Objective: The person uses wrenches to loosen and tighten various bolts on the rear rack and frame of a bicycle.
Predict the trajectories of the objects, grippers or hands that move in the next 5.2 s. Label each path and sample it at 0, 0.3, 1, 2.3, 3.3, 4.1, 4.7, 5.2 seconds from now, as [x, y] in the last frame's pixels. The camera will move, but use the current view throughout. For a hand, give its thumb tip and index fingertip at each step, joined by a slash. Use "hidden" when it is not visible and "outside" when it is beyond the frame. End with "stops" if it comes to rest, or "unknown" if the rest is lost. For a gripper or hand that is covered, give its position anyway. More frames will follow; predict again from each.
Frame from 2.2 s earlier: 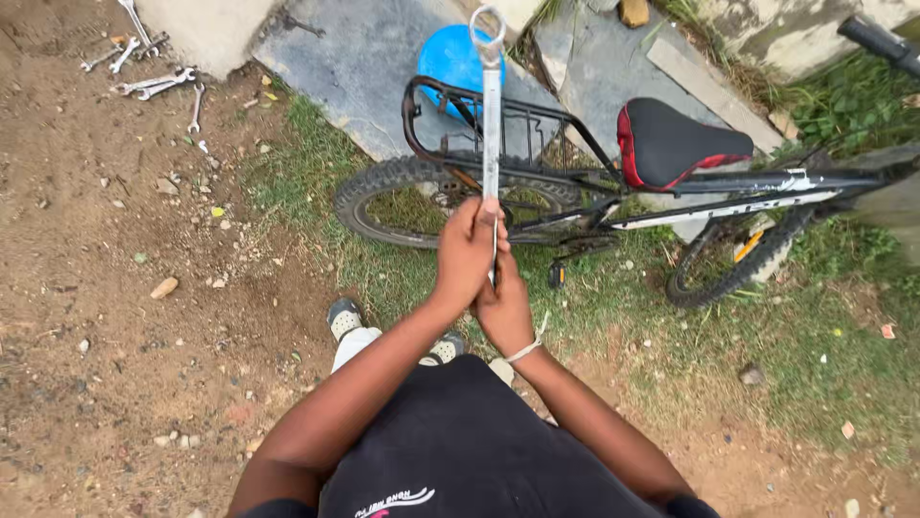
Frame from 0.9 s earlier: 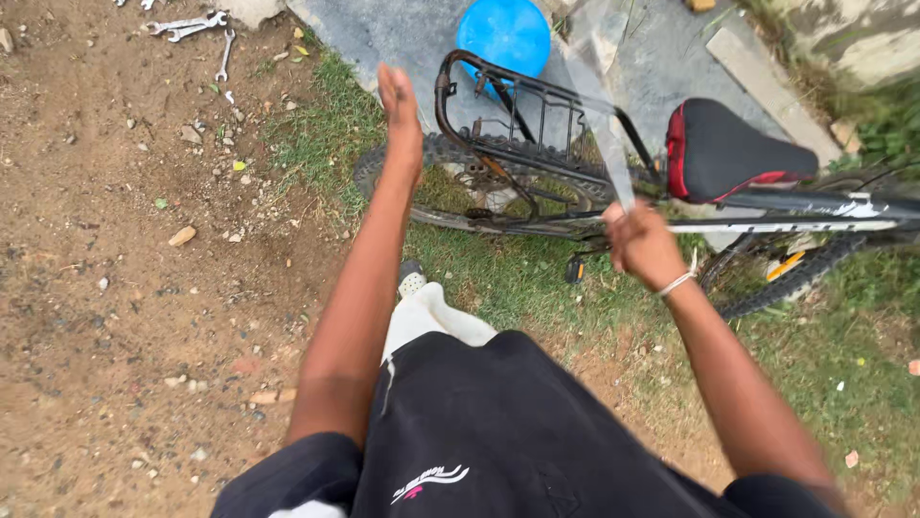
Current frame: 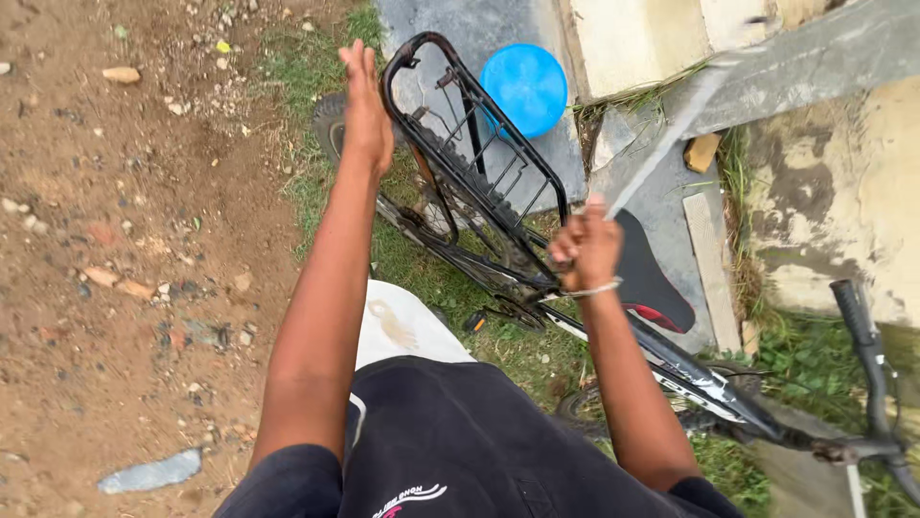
long silver ring wrench: [650, 163] [596, 154] [587, 139] [519, 186] [514, 198] [503, 190] [494, 195] [491, 198]
left hand: [347, 60]/[353, 41] [367, 74]/[373, 49] [415, 121]/[385, 102] [438, 148]/[379, 135] [429, 146]/[375, 141] [575, 211]/[546, 227] [567, 219]/[535, 234] [565, 222]/[532, 244]
right hand: [590, 204]/[583, 233] [579, 220]/[580, 242] [584, 205]/[588, 189] [559, 221]/[563, 209] [554, 236]/[574, 244] [552, 240]/[572, 251] [546, 247]/[565, 245] [548, 246]/[563, 246]

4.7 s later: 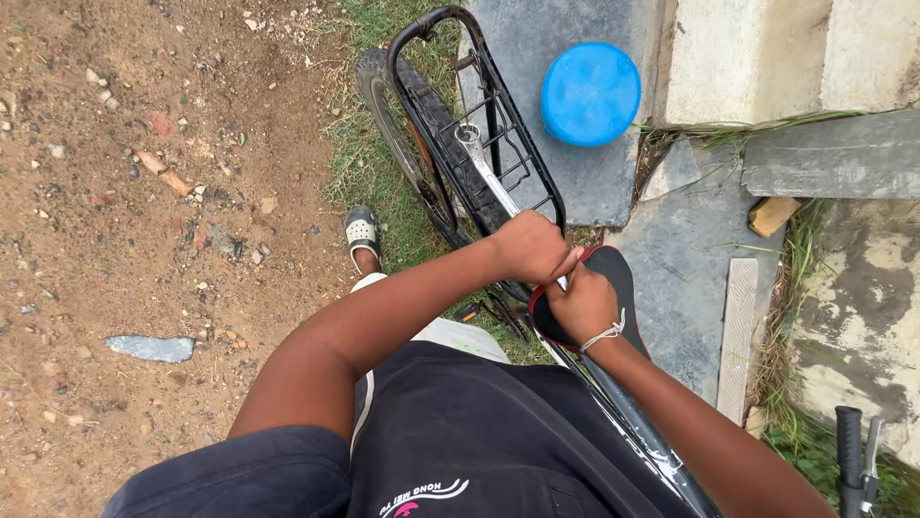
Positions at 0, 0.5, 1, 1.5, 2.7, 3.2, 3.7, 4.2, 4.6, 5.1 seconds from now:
left hand: [576, 259]/[539, 262] [573, 261]/[532, 272] [589, 250]/[568, 255] [588, 245]/[550, 248] [604, 247]/[573, 255] [600, 247]/[565, 254] [601, 249]/[566, 260] [582, 236]/[551, 244] [579, 232]/[582, 206] [583, 225]/[561, 224]
right hand: [547, 280]/[568, 284] [549, 279]/[565, 285] [558, 283]/[565, 296] [550, 282]/[565, 288] [553, 277]/[563, 285] [552, 272]/[565, 279] [554, 284]/[596, 246] [544, 270]/[540, 255] [536, 271]/[565, 225] [540, 261]/[546, 236]

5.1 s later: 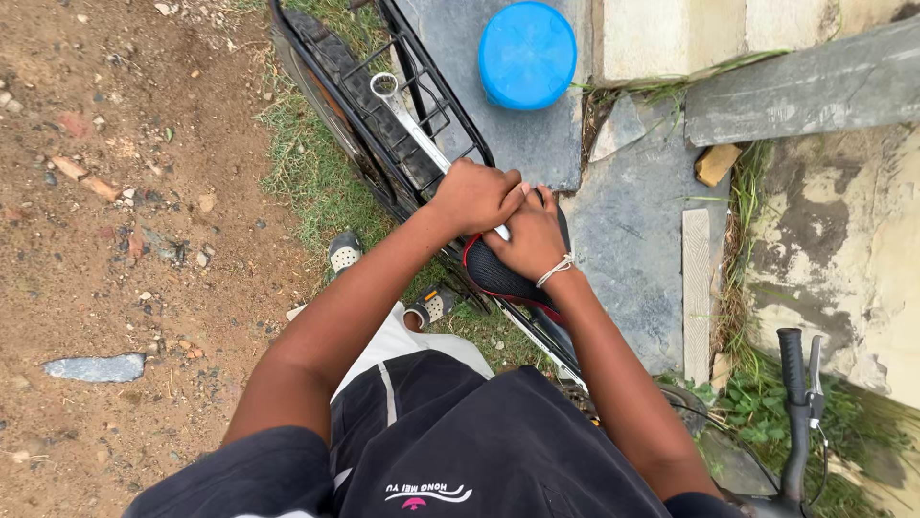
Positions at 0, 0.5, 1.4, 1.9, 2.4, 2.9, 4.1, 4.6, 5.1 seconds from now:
long silver ring wrench: [443, 163] [443, 171] [442, 166] [444, 155] [439, 160] [438, 154] [517, 202] [518, 206] outside
left hand: [524, 190]/[504, 192] [526, 173]/[503, 194] [525, 186]/[532, 152] [524, 172]/[531, 146] [519, 178]/[522, 167] [514, 172]/[507, 164] [528, 262]/[546, 225] [489, 228]/[503, 190] [375, 142]/[358, 105]
right hand: [486, 233]/[491, 206] [491, 232]/[510, 237] [486, 229]/[518, 180] [486, 218]/[521, 173] [485, 221]/[519, 172] [486, 215]/[510, 175] [501, 256]/[555, 227] [510, 275]/[530, 260] [807, 275]/[806, 274]

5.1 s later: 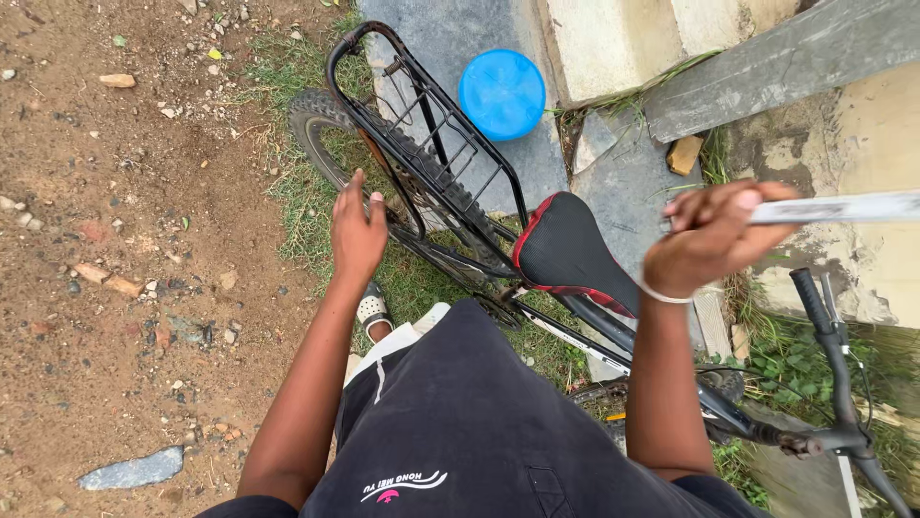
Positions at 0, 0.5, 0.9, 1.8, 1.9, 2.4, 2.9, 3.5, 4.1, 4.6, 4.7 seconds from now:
long silver ring wrench: [841, 209] [596, 179] [578, 170] [470, 181] [484, 165] [533, 176] [567, 161] [557, 160] [530, 182] [804, 155] [689, 92]
left hand: [374, 194]/[353, 169] [280, 186]/[283, 174] [380, 123]/[361, 94] [381, 148]/[364, 117] [375, 147]/[361, 119] [380, 165]/[375, 145] [404, 151]/[417, 137] [433, 162]/[435, 153] [421, 183]/[419, 162] [373, 207]/[375, 184] [357, 200]/[355, 175]
right hand: [743, 191]/[744, 192] [547, 220]/[539, 225] [491, 212]/[493, 215] [495, 253]/[506, 245] [502, 246]/[515, 239] [519, 250]/[533, 259] [558, 232]/[559, 240] [555, 221]/[553, 229] [531, 238]/[533, 237] [668, 227]/[671, 225] [585, 205]/[591, 213]

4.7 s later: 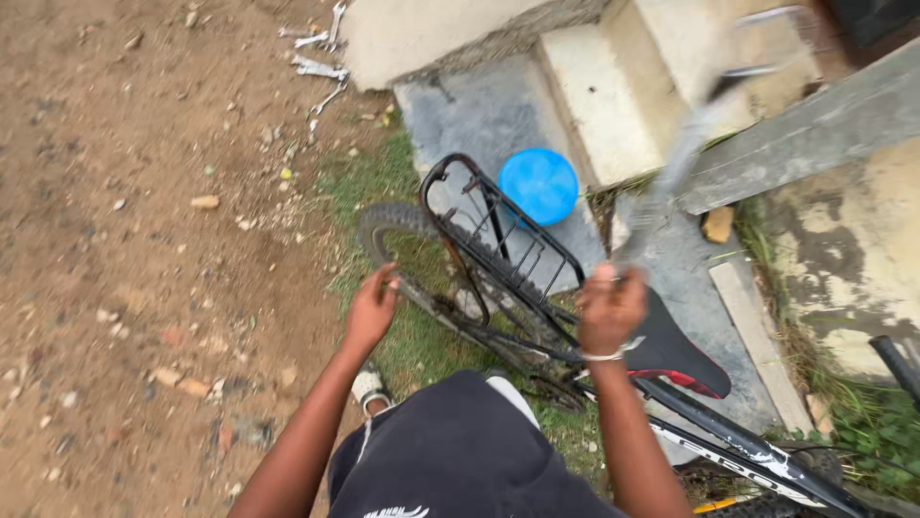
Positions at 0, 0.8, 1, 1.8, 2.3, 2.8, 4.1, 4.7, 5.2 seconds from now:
long silver ring wrench: [676, 173] [487, 252] [533, 214] [463, 248] [504, 241] [509, 237] [734, 213] [487, 305] [469, 350]
left hand: [397, 281]/[395, 259] [426, 145]/[403, 113] [424, 149]/[411, 122] [371, 131]/[352, 112] [369, 127]/[355, 111] [362, 135]/[340, 121] [380, 133]/[363, 104] [376, 217]/[367, 195] [319, 289]/[321, 272]
right hand: [602, 269]/[608, 277] [505, 299]/[518, 306] [528, 285]/[540, 301] [484, 300]/[499, 306] [525, 297]/[535, 302] [512, 283]/[520, 293] [802, 209]/[781, 206] [471, 325]/[466, 336] [443, 401]/[438, 396]

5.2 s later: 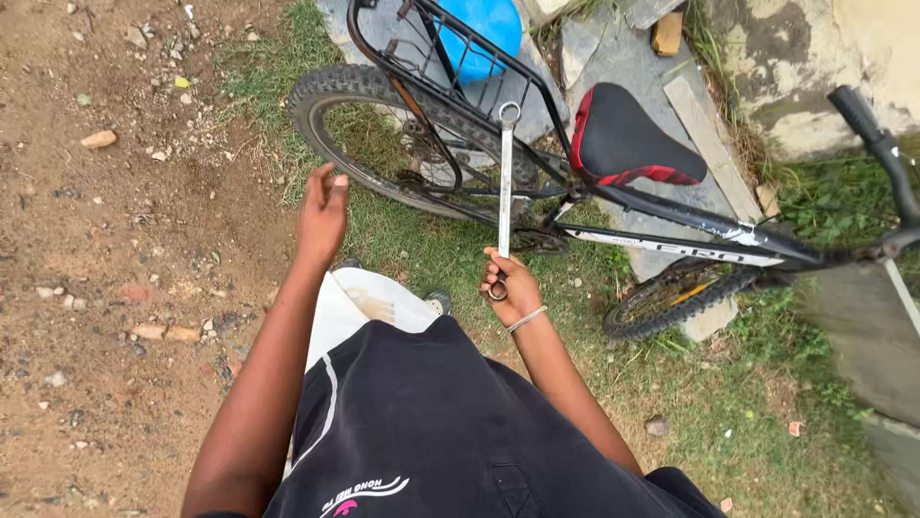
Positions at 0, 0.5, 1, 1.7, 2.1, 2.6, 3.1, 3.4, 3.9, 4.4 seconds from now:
long silver ring wrench: [506, 201] [455, 392] [466, 349] [481, 284] [489, 271] [498, 278] [484, 280] [495, 286] stops
left hand: [345, 183]/[335, 167] [394, 283]/[396, 257] [303, 339]/[301, 317] [440, 294]/[467, 261] [445, 304]/[480, 280] [449, 304]/[476, 276] [490, 320]/[494, 333] [497, 324]/[494, 334] [495, 323]/[496, 335] [490, 327]/[496, 324]
right hand: [497, 255]/[489, 252] [453, 407]/[454, 409] [379, 486]/[382, 490] [471, 321]/[480, 335] [478, 304]/[487, 316] [484, 317]/[479, 333] [484, 324]/[476, 328] [481, 325]/[474, 328] [487, 324]/[476, 326] [487, 330]/[480, 319]

